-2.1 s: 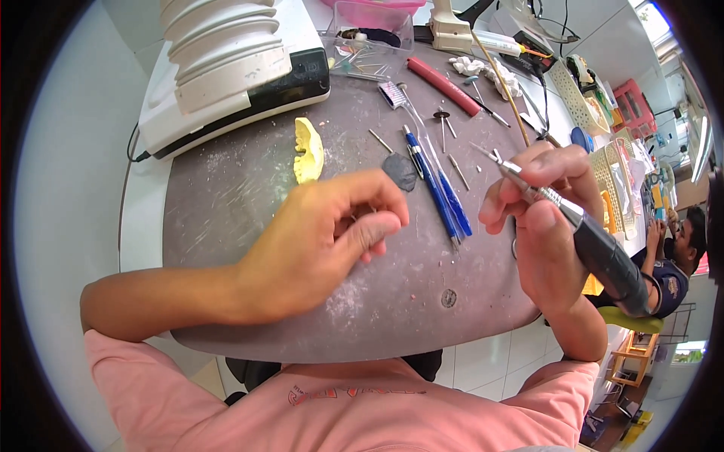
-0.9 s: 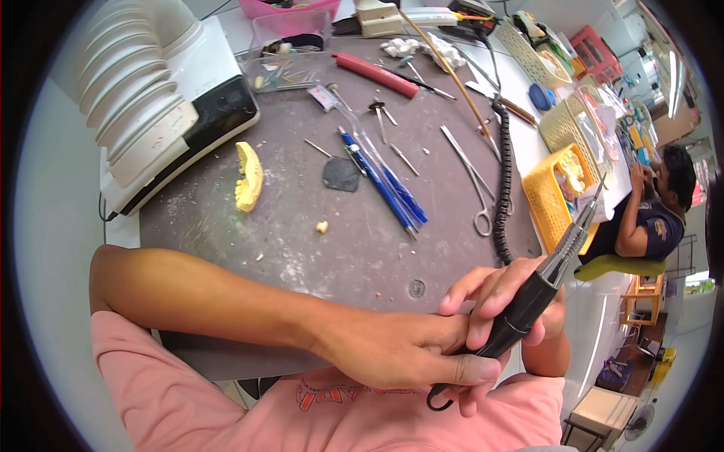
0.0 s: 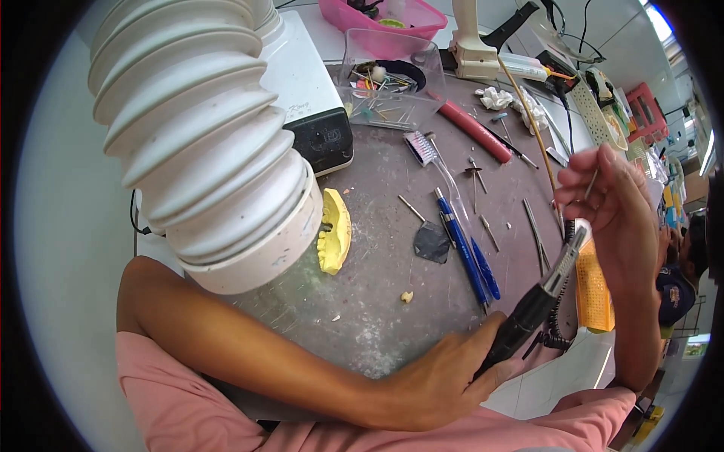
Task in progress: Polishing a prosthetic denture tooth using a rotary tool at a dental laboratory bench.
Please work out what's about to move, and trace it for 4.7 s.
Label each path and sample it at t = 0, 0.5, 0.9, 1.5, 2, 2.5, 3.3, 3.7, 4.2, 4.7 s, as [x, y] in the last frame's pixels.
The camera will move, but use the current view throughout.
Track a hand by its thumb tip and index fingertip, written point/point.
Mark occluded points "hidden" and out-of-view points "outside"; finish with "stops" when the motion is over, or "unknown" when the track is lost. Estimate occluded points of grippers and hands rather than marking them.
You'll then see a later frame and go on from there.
black and silver rotary handpiece: [529, 312] [539, 345] [542, 362] [541, 353] [540, 351] [542, 353] [540, 348] [539, 345] [530, 321] [527, 319]
left hand: [517, 360]/[502, 325] [522, 387]/[511, 341] [516, 398]/[512, 350] [524, 368]/[517, 327] [522, 364]/[513, 328] [519, 382]/[509, 349] unknown
right hand: [599, 153]/[567, 166] [456, 59]/[461, 55] [432, 39]/[429, 16] [451, 46]/[442, 35] [448, 54]/[440, 42] [396, 80]/[392, 80] [378, 81]/[375, 81] [377, 86]/[381, 81] [582, 80]/[570, 61] [630, 228]/[617, 193]

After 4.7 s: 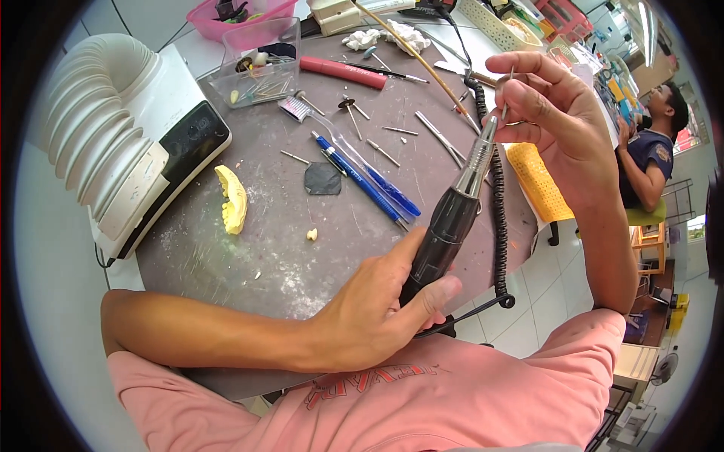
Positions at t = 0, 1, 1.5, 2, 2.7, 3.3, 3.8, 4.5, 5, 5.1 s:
black and silver rotary handpiece: [450, 224] [441, 224] [448, 237] [504, 258] [551, 288] [427, 258] [382, 264] [386, 290] stops
small ivory prosthetic tooth: [312, 235] [312, 235] [312, 235] [312, 235] [309, 232] [299, 215] [308, 212] [303, 217] [295, 211] [296, 210]
thin tapered metal bur: [508, 93] [474, 110] [457, 108] [543, 147] [461, 337] [263, 177] [297, 210] [304, 226] [298, 220] [301, 221]
left hand: [457, 284]/[446, 264] [445, 277]/[447, 252] [464, 293]/[459, 259] [500, 317]/[506, 261] [309, 229]/[316, 208] [287, 227]/[291, 213] [275, 223]/[292, 203] [268, 221]/[288, 207] stops
right hand: [514, 83]/[490, 60] [488, 98]/[460, 88] [483, 162]/[440, 161] [588, 211]/[510, 197] [537, 323]/[495, 301] [327, 218]/[318, 182] [331, 248]/[321, 212] [327, 266]/[329, 238] [333, 261]/[321, 227] [334, 262]/[323, 227]

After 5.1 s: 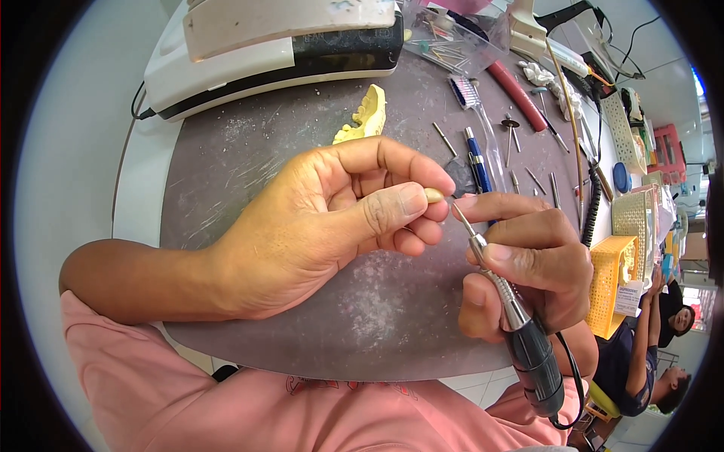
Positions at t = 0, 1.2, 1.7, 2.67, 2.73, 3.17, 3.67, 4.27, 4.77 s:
black and silver rotary handpiece: [525, 337] [510, 332] [507, 331] [503, 329] stops
small ivory prosthetic tooth: [432, 195] [438, 209] stops
thin tapered metal bur: [463, 218] [451, 221] stops
left hand: [420, 192]/[437, 184] [425, 212]/[421, 189] stops
right hand: [463, 280]/[500, 245] [447, 284]/[481, 254] [436, 290]/[480, 254] [436, 283]/[480, 251] [440, 282]/[483, 247] [443, 286]/[481, 252] [444, 284]/[484, 253] [442, 287]/[480, 252] [444, 281]/[476, 250]

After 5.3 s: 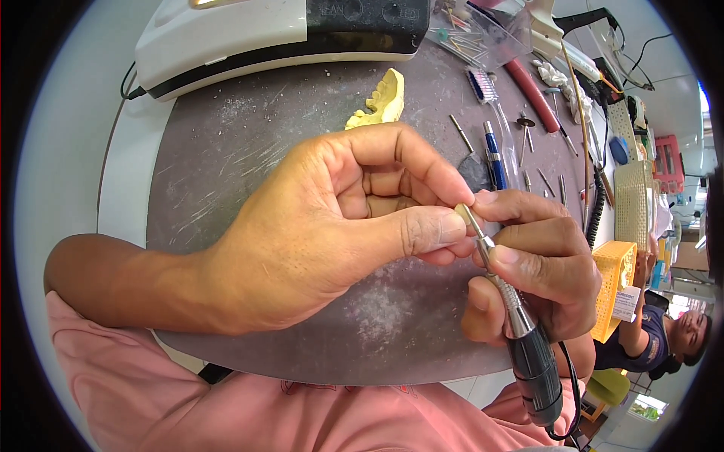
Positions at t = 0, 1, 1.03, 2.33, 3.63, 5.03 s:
black and silver rotary handpiece: [526, 340] [558, 340] [558, 340] [542, 344] [544, 336] [536, 334]
small ivory prosthetic tooth: [462, 212] [462, 183] [463, 185] [462, 198] stops
thin tapered metal bur: [473, 221] [502, 210] [504, 210] [482, 215] [482, 212] [474, 215]
left hand: [453, 222]/[453, 193] [445, 182]/[450, 163] [451, 186]/[458, 165] [447, 185]/[464, 187] [448, 193]/[465, 179] [451, 194]/[464, 178]
right hand: [457, 289]/[505, 252] [485, 278]/[525, 242] [493, 277]/[533, 240] [484, 287]/[519, 245] [483, 281]/[519, 237] [479, 284]/[512, 240]

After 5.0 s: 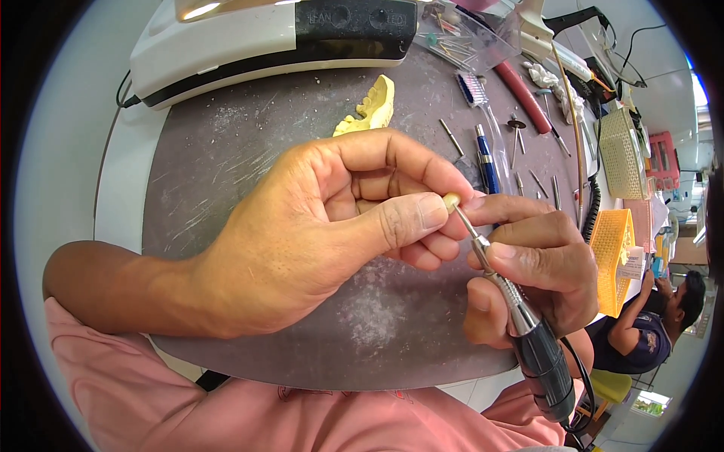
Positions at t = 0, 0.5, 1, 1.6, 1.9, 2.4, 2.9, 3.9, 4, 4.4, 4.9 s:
small ivory prosthetic tooth: [450, 202] [457, 204] [456, 208] [455, 207] [456, 205] [451, 203] [452, 208] [456, 207] [455, 208] [457, 215] [457, 219]
thin tapered metal bur: [465, 220] [466, 228] [470, 212] [468, 215] [458, 217] [458, 215] [455, 221] [461, 223] [480, 216] [474, 219] [466, 222]
left hand: [442, 201]/[456, 184] [443, 202]/[456, 185] [447, 206]/[464, 193] [445, 207]/[463, 195] [444, 208]/[461, 195] [441, 202]/[458, 190] [444, 207]/[459, 195] [445, 206]/[459, 190] [445, 208]/[460, 192] [447, 224]/[451, 193] [446, 230]/[452, 205]

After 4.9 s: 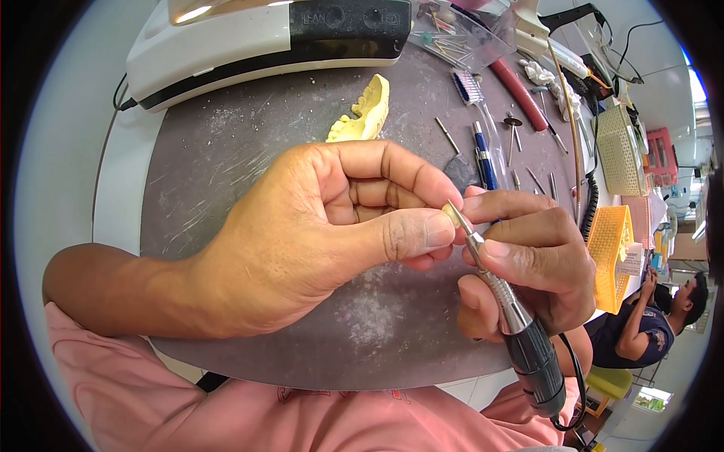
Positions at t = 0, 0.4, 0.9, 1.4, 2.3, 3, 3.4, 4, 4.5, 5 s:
black and silver rotary handpiece: [524, 334] [524, 334] [524, 333] [523, 332] [524, 333] [555, 271] [558, 276] [553, 278] [553, 275] [568, 272]
thin tapered metal bur: [459, 217] [459, 214] [459, 215] [457, 215] [455, 218] [473, 138] [480, 140] [480, 139] [480, 136] [509, 129]
left hand: [439, 226]/[446, 201] [443, 227]/[447, 202] [440, 226]/[447, 201] [437, 224]/[444, 196] [440, 230]/[441, 201] [441, 229]/[451, 215] [441, 205]/[457, 210] [444, 192]/[462, 213] [442, 189]/[462, 210] [445, 212]/[456, 191]
right hand: [454, 289]/[490, 242] [451, 294]/[491, 242] [452, 287]/[493, 239] [452, 289]/[492, 238] [455, 294]/[492, 245] [471, 219]/[472, 170] [477, 227]/[484, 178] [468, 229]/[483, 174] [473, 224]/[483, 174] [524, 211]/[499, 157]

